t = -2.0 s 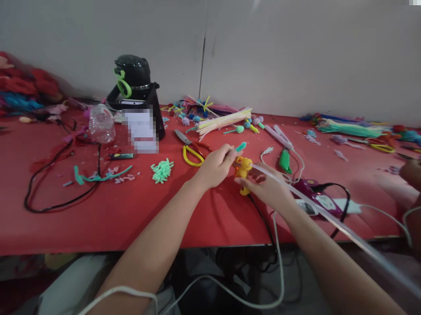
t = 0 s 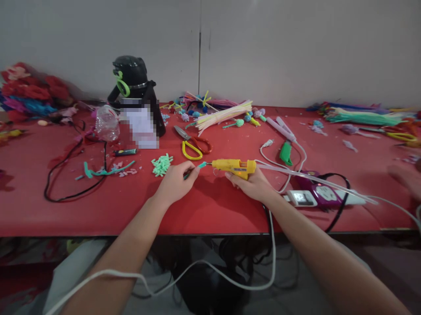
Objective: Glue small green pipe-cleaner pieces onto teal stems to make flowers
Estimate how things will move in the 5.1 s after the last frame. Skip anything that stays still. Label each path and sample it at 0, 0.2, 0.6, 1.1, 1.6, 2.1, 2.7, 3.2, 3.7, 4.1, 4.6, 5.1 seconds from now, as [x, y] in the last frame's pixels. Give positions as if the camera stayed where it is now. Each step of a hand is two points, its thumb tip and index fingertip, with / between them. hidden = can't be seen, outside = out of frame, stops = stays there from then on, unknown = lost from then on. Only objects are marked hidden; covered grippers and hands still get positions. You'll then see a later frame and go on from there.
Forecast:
yellow hot glue gun: [237, 167] [236, 167] [236, 168] [240, 161] [246, 155] stops
teal pipe-cleaner stem: [200, 167] [200, 167] [200, 167] [198, 164] [158, 157] [158, 161] [149, 158] [158, 157] [201, 168] [202, 171] stops
left hand: [201, 168]/[193, 178] [201, 168]/[192, 178] [201, 168]/[193, 178] [196, 166]/[190, 178] [162, 165]/[158, 166] [157, 168]/[156, 169] [149, 167]/[150, 166] [163, 166]/[164, 165] [208, 175]/[199, 183] [206, 176]/[201, 185] [208, 175]/[200, 186] [208, 177]/[198, 189]
right hand: [226, 173]/[227, 178] [226, 173]/[226, 178] [225, 173]/[228, 179] [230, 165]/[232, 167] [237, 165]/[246, 163] [250, 196]/[272, 206] [157, 177]/[159, 175] [169, 166]/[169, 170] [204, 173]/[207, 176] [209, 177]/[209, 178] stops

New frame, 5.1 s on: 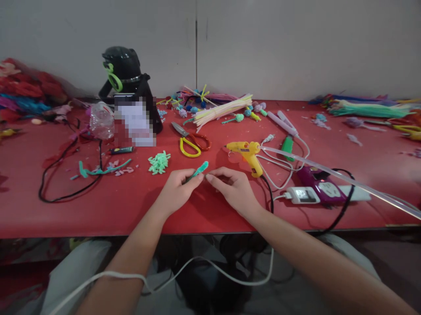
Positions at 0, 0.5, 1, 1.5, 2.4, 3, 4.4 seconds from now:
teal pipe-cleaner stem: [200, 170] [203, 172] [205, 174] [203, 168] [206, 171] stops
left hand: [205, 175]/[196, 188] [208, 176]/[204, 184] [211, 179]/[212, 184] [200, 168]/[203, 179] [204, 170]/[201, 183] [204, 172]/[204, 183] [205, 173]/[205, 183]
right hand: [206, 176]/[206, 179] [208, 175]/[210, 180] [208, 179]/[210, 184] [218, 166]/[220, 173] [213, 170]/[215, 175] [214, 170]/[218, 175] [212, 171]/[219, 168]

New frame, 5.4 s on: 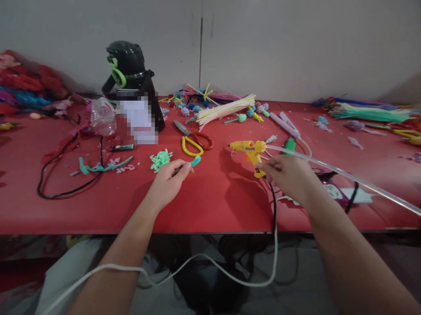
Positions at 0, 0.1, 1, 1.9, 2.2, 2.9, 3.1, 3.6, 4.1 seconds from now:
yellow hot glue gun: [251, 151] [251, 150] hidden [232, 171] [232, 171] [232, 170] [234, 167] [248, 149] [249, 150]
teal pipe-cleaner stem: [193, 163] [193, 163] [197, 165] [195, 165] [195, 165] [194, 166] [194, 165] [152, 153] [147, 150]
left hand: [193, 163]/[193, 174] [191, 163]/[192, 174] [194, 167]/[194, 177] [193, 166]/[191, 178] [193, 166]/[191, 177] [192, 166]/[191, 178] [192, 165]/[191, 177] [150, 156]/[152, 165] [157, 160]/[146, 162]

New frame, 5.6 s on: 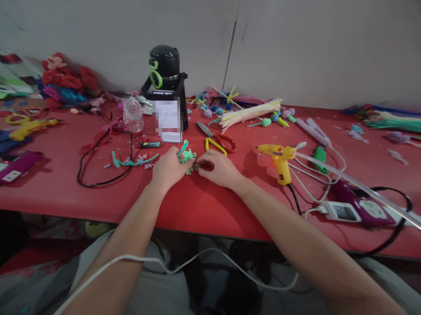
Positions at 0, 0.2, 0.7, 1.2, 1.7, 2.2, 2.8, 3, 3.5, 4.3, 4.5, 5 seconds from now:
teal pipe-cleaner stem: [182, 150] [182, 149] [190, 148] [206, 156] [226, 162] [229, 168] [232, 172] [226, 164] [231, 169] [232, 172] stops
left hand: [193, 160]/[179, 160] [189, 159]/[180, 160] [196, 156]/[190, 161] [210, 160]/[199, 169] [234, 167]/[222, 177] [236, 171]/[228, 181] [241, 176]/[231, 186] [232, 167]/[225, 179] [228, 171]/[225, 182] [228, 174]/[225, 184] stops
right hand: [199, 169]/[196, 166] [198, 166]/[198, 167] [203, 159]/[201, 153] [213, 165]/[214, 157] [237, 174]/[235, 174] [238, 174]/[239, 178] [240, 180]/[241, 182] [242, 171]/[242, 173] [242, 168]/[243, 171] stops

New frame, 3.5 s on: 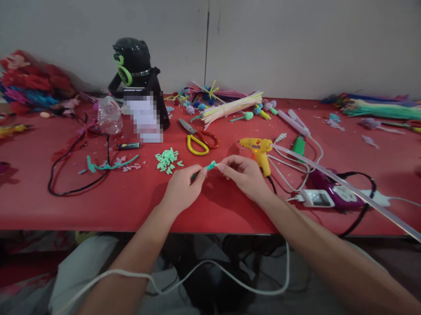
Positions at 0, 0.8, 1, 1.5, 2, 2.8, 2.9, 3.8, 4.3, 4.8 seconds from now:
teal pipe-cleaner stem: [209, 167] [210, 170] [210, 169] [210, 171] [209, 169] [210, 170] [210, 169] [208, 168] [197, 164] [194, 163]
left hand: [206, 170]/[205, 180] [207, 173]/[206, 182] [207, 172]/[206, 182] [208, 173]/[207, 182] [207, 171]/[207, 178] [208, 172]/[208, 179] [208, 173]/[208, 179] [206, 171]/[208, 174] [196, 167]/[199, 168] [193, 166]/[196, 167]
right hand: [217, 165]/[221, 169] [215, 165]/[222, 170] [217, 164]/[223, 168] [217, 165]/[224, 167] [216, 167]/[221, 169] [217, 168]/[219, 169] [217, 168]/[219, 168] [222, 162]/[222, 166] [249, 174]/[279, 187] [246, 162]/[247, 159]

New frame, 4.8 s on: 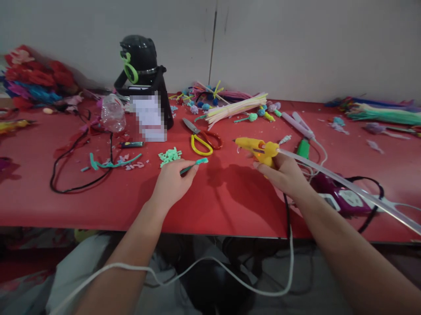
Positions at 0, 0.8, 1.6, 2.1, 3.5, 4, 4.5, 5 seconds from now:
yellow hot glue gun: [261, 149] [243, 170] [244, 171] [243, 171] [257, 158] stops
teal pipe-cleaner stem: [198, 163] [201, 165] [202, 165] [202, 165] [151, 169] [153, 168] [152, 168] [152, 143]
left hand: [198, 166]/[200, 167] [201, 168]/[204, 171] [202, 169]/[204, 173] [201, 169]/[203, 172] [154, 171]/[156, 171] [154, 171]/[158, 170] [154, 170]/[158, 170] [153, 149]/[157, 156]
right hand: [252, 163]/[251, 160] [227, 176]/[226, 173] [228, 176]/[228, 179] [229, 176]/[229, 180] unknown

